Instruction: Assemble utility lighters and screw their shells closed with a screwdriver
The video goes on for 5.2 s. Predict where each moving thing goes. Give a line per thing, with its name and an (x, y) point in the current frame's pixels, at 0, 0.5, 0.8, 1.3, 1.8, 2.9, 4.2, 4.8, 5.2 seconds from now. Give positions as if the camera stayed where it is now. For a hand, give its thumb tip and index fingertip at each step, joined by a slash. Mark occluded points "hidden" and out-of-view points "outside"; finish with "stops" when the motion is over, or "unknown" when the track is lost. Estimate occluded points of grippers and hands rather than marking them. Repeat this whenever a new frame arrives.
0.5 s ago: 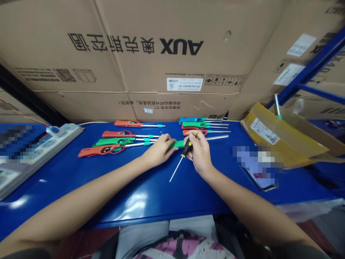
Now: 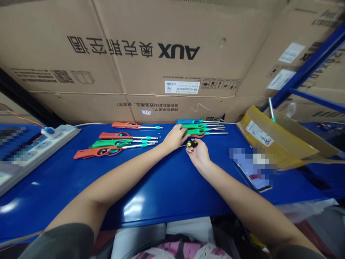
black and yellow screwdriver: (191, 145) (189, 145) (188, 145) (186, 143) (187, 142) (181, 141) stops
orange lighter shell half: (96, 152) (96, 152) (96, 152) (93, 153) (140, 166) (164, 171) (164, 174) stops
orange lighter shell half: (96, 155) (96, 155) (96, 155) (93, 155) (139, 169) (164, 160) (167, 162) stops
metal nozzle tube with wires: (139, 145) (139, 145) (139, 145) (142, 152) (171, 178) (200, 155) (191, 154) (195, 153) (195, 153)
teal plastic trigger: hidden hidden hidden hidden (144, 169) (177, 162) (180, 153) (178, 154) (177, 155)
left hand: (188, 135)/(188, 132) (177, 136)/(179, 130) (145, 146)/(146, 143) (139, 154)/(140, 154) (133, 173)/(144, 157) (161, 178)/(164, 168) (161, 163)/(163, 160) stops

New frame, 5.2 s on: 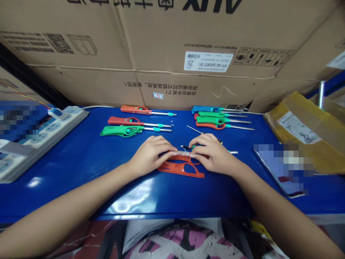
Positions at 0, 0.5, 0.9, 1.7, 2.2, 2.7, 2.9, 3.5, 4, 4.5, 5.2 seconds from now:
orange lighter shell half: (181, 168) (181, 168) (181, 168) (181, 168) (181, 168) (181, 168) (181, 168) (180, 169) (180, 160) stops
orange lighter shell half: (182, 158) (183, 156) (184, 156) (185, 150) (183, 148) (182, 146) (182, 145) (179, 140) stops
metal nozzle tube with wires: (229, 152) (229, 152) (219, 150) (225, 152) (228, 153) (212, 144) (214, 140) (215, 155) (214, 153) (212, 160) (212, 161)
clear lighter fuel tank: (181, 153) (174, 144) (174, 146) (177, 149) stops
teal plastic trigger: (195, 147) (197, 147) (199, 147) (201, 147) (192, 160) (191, 149) stops
left hand: (175, 154)/(177, 153) (170, 146)/(171, 144) (171, 148)/(172, 145) (173, 172)/(183, 159) (173, 171)/(182, 157) (173, 164)/(180, 151) (174, 164)/(181, 150) (172, 179)/(172, 162) (173, 168)/(172, 160) (172, 166)/(174, 159) (172, 164)/(176, 156)
right hand: (191, 155)/(193, 159) (194, 154)/(195, 156) (202, 147)/(196, 145) (200, 148)/(199, 146) (194, 158)/(191, 155) (207, 144)/(207, 144) (207, 140)/(207, 141) (210, 156)/(209, 154) (208, 155)/(207, 155) (210, 161)/(209, 162) (210, 163)/(211, 164)

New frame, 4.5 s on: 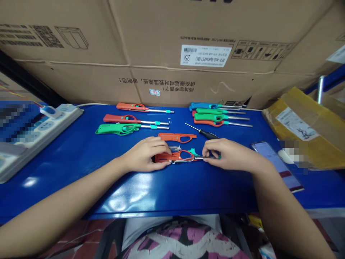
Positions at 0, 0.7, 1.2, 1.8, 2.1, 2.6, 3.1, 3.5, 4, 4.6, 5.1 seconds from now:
metal nozzle tube with wires: (210, 158) (209, 159) (207, 158) (207, 157) (206, 160) (202, 161) stops
teal plastic trigger: (193, 152) (193, 152) (193, 152) (193, 152) (193, 152) (193, 152) (193, 152) (193, 152) (188, 146) (192, 145) (183, 155)
right hand: (207, 159)/(206, 160) (208, 160)/(208, 161) (207, 157)/(206, 160) (198, 158)/(200, 157) (198, 161)/(200, 159) (190, 163)/(188, 161) (192, 163)/(191, 164) (192, 160)/(190, 163) (195, 149)/(194, 150) (198, 149)/(197, 153) (193, 157)/(193, 159)

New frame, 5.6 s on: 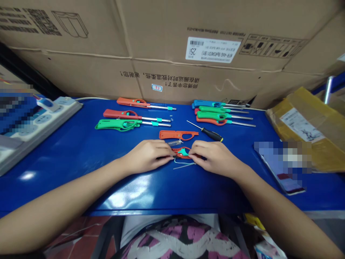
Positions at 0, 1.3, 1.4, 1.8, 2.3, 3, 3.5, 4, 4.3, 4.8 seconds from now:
metal nozzle tube with wires: hidden hidden hidden (207, 160) hidden hidden hidden (215, 156) stops
left hand: (173, 159)/(177, 158) (173, 157)/(176, 155) (174, 157)/(177, 155) (174, 158)/(177, 156) (175, 158)/(178, 157) (176, 154)/(179, 149) (175, 159)/(181, 148) (174, 156)/(180, 150) (175, 157)/(181, 149) (175, 157)/(183, 147)
right hand: (192, 155)/(191, 158) (196, 158)/(194, 164) (196, 159)/(194, 164) (195, 159)/(193, 163) (191, 160)/(188, 161) (190, 156)/(188, 156) (192, 150)/(191, 152) (191, 152)/(190, 154) (191, 151)/(192, 154) (192, 151)/(193, 154)

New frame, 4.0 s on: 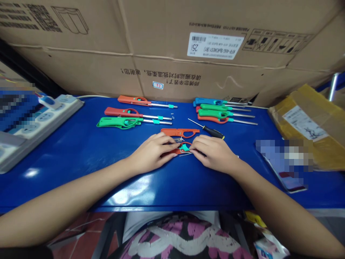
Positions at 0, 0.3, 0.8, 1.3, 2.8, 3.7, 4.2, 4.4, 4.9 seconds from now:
metal nozzle tube with wires: (217, 154) (217, 154) (217, 154) (216, 154) hidden (208, 149) stops
right hand: (192, 150)/(192, 152) (192, 149)/(193, 151) (193, 148)/(195, 152) (192, 150)/(193, 153) (193, 149)/(191, 153) (203, 149)/(198, 148) (202, 149)/(198, 150) (198, 149)/(195, 147) (194, 147)/(191, 149)

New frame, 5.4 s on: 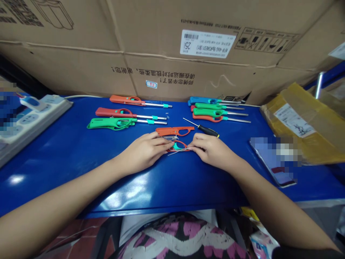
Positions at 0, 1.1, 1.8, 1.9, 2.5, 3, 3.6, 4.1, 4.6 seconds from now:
metal nozzle tube with wires: (203, 149) (205, 148) (206, 148) (206, 148) (206, 147) (205, 146) (204, 147) (205, 147) (210, 146)
left hand: (168, 151)/(176, 145) (168, 153)/(177, 147) (169, 154)/(175, 151) (169, 154)/(175, 151) (167, 154)/(176, 152) (168, 155)/(177, 152) (168, 153)/(171, 149) (170, 153)/(170, 150) (172, 155)/(173, 150)
right hand: (190, 147)/(188, 151) (186, 150)/(186, 152) (185, 151)/(184, 153) (185, 150)/(185, 153) (188, 149)/(187, 149) (187, 150)/(187, 150) (192, 147)/(196, 151) (189, 147)/(187, 146) (185, 157)/(176, 149)

